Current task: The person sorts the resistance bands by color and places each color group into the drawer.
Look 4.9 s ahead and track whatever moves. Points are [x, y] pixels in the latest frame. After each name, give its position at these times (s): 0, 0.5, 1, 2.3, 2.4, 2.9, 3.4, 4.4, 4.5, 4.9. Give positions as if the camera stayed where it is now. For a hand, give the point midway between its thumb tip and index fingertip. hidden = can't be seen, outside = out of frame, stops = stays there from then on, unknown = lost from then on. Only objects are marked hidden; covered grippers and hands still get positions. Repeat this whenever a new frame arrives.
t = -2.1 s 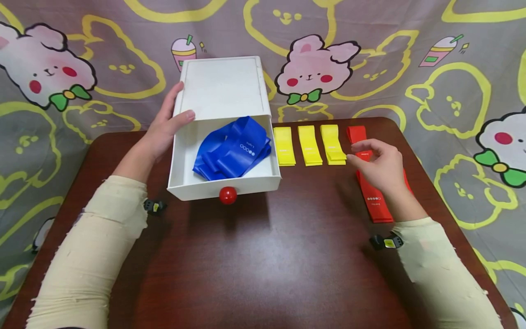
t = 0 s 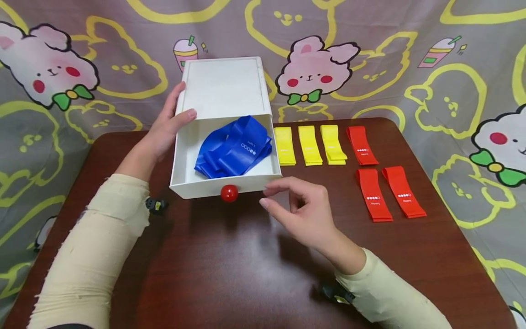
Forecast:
white drawer with red knob: [227, 164] [226, 164] [225, 162] [225, 134] [224, 133] [225, 129] stops
white drawer with red knob: hidden hidden hidden [219, 154] [219, 154] [219, 154] [227, 151] [227, 159] [228, 162] [229, 171]
right hand: [264, 197] [232, 199] [227, 192] [225, 140] [225, 137] [227, 135] [229, 156] [227, 170] [228, 175] [230, 194]

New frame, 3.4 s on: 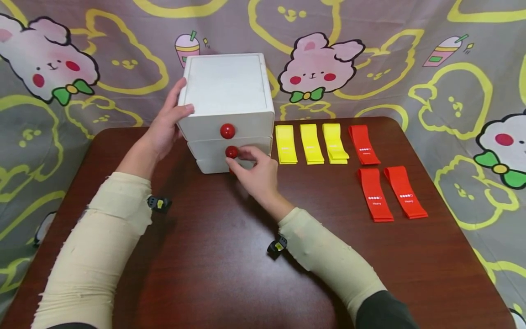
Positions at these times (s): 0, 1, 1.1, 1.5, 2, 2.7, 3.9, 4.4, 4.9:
white drawer with red knob: [228, 149] [229, 158] [229, 160] [230, 170] [232, 176] stops
right hand: [231, 154] [229, 169] [229, 174] [232, 193] [234, 208] [256, 230] [364, 157] [370, 168] [374, 173]

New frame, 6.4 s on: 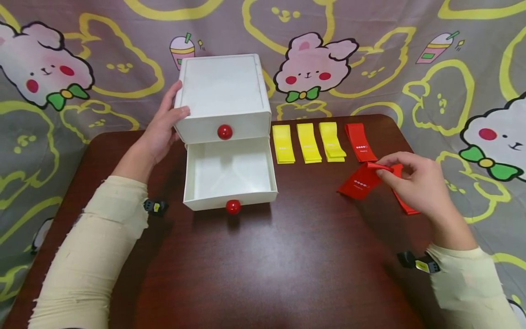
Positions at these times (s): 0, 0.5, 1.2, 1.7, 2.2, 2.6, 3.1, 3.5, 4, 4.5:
red resistance band: [362, 181] [350, 156] [296, 136] [239, 153] [213, 177] [225, 174] [234, 175] [237, 173] stops
right hand: [380, 167] [377, 141] [324, 115] [254, 137] [224, 160] [233, 155] [243, 156] [253, 153] [272, 148] [313, 147]

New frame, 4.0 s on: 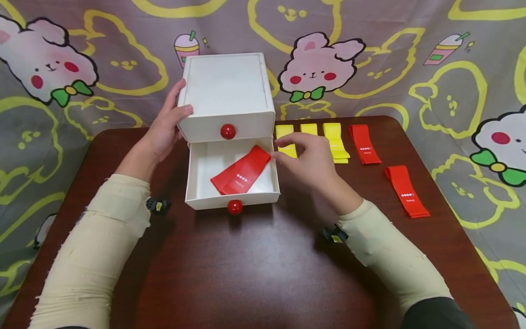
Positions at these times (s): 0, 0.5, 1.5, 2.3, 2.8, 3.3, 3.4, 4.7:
red resistance band: [407, 191] [407, 191] [407, 191] [407, 191] [408, 193] [410, 193] [410, 193] [380, 173]
right hand: [275, 148] [318, 148] [365, 152] [386, 162] [394, 167] [400, 170] [402, 171] [406, 161]

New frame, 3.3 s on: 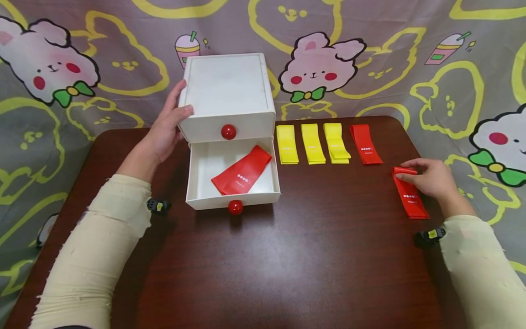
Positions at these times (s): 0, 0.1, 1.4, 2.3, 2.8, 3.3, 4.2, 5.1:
red resistance band: [410, 193] [410, 193] [384, 173] [338, 150] [286, 146] [234, 163] [228, 170] [237, 168]
right hand: [401, 170] [403, 171] [407, 161] [369, 133] [318, 126] [250, 144] [233, 153] [256, 148]

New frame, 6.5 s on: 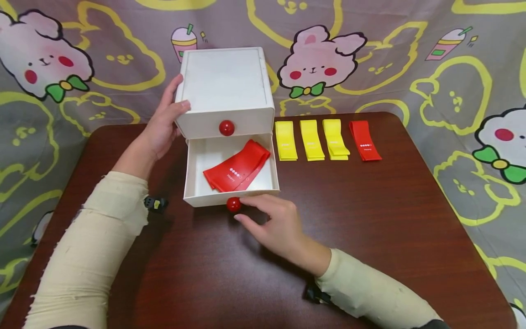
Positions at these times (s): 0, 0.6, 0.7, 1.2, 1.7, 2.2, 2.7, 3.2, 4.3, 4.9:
white drawer with red knob: [231, 174] [231, 172] [231, 171] [230, 164] [230, 155] [229, 147] stops
right hand: [237, 209] [233, 205] [233, 202] [232, 185] [231, 162] [230, 150] [231, 149] [235, 165] [230, 154] [229, 151]

